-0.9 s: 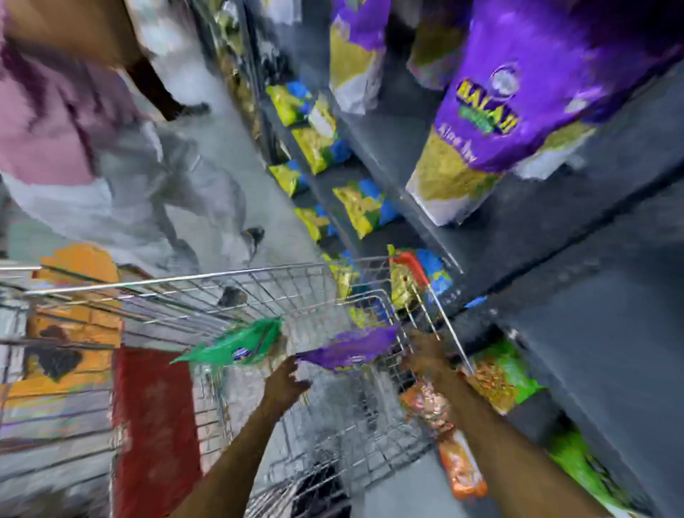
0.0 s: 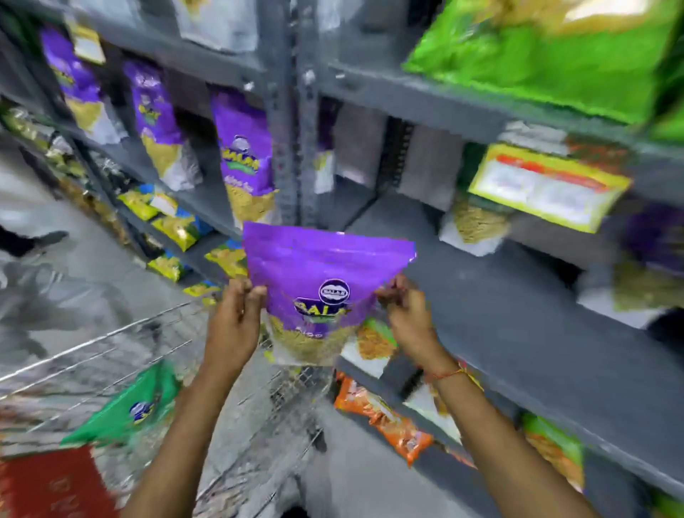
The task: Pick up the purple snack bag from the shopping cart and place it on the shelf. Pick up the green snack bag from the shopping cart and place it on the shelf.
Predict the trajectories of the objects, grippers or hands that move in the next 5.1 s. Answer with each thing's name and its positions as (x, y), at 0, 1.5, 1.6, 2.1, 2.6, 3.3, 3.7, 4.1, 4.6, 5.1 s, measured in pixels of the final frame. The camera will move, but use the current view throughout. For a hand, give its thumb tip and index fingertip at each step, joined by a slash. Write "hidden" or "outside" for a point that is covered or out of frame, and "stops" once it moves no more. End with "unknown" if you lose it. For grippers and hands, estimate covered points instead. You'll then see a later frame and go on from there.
purple Balaji Aloo Sev bag: (318, 294) (682, 342) (679, 341) (670, 327) stops
green Balaji Ratlami Sev bag: (130, 411) (130, 411) (130, 411) (130, 411) (130, 411) (137, 403) (165, 349) (347, 303) outside (655, 436)
left hand: (260, 287)/(259, 298) (654, 284)/(647, 300) (652, 285)/(640, 298) (617, 304)/(616, 288) (301, 323)/(306, 315) (109, 448)/(106, 442) (123, 367)/(125, 374) (286, 280)/(283, 302) (617, 383)/(589, 388) (577, 340)/(544, 356)
right hand: (382, 298)/(377, 293) outside outside outside (398, 321)/(397, 322) (173, 381)/(171, 370) (205, 337)/(202, 335) (412, 292)/(416, 310) outside outside

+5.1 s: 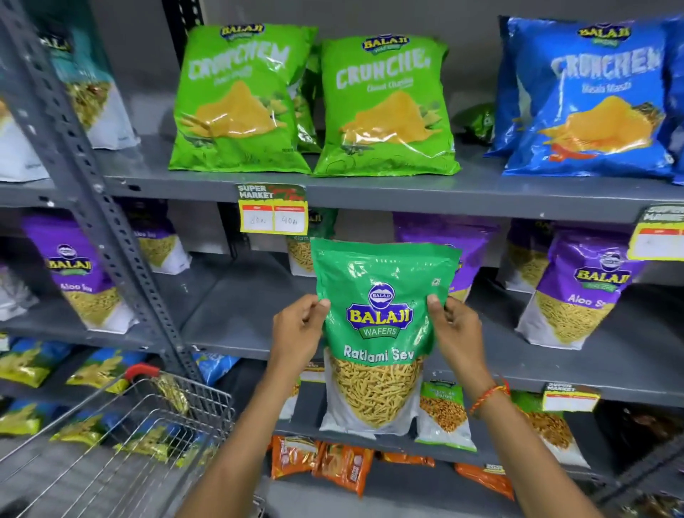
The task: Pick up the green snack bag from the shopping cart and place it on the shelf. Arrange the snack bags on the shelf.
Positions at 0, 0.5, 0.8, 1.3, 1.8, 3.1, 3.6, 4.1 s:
purple Balaji Aloo Sev bag: (454, 246) (454, 246) (454, 246) (454, 246) (390, 235) (494, 233) (501, 252) (500, 255)
green Balaji Ratlami Sev bag: (377, 333) (292, 266) (283, 268) (285, 272) (291, 276) (289, 270) stops
purple Balaji Aloo Sev bag: (582, 288) (582, 288) (582, 288) (582, 288) (582, 288) (569, 296) stops
left hand: (326, 298)/(324, 318) (263, 254)/(267, 255) (255, 261)/(263, 253) (263, 270)/(264, 257) (279, 291)/(271, 276) (433, 299)/(403, 275) (425, 298)/(407, 282) (428, 297)/(405, 281)
right hand: (429, 295)/(449, 325) (336, 246)/(334, 257) (325, 254)/(330, 255) (411, 321)/(404, 326) (432, 311)/(451, 293) (570, 327)/(615, 317) (566, 319)/(588, 307) (570, 319)/(587, 308)

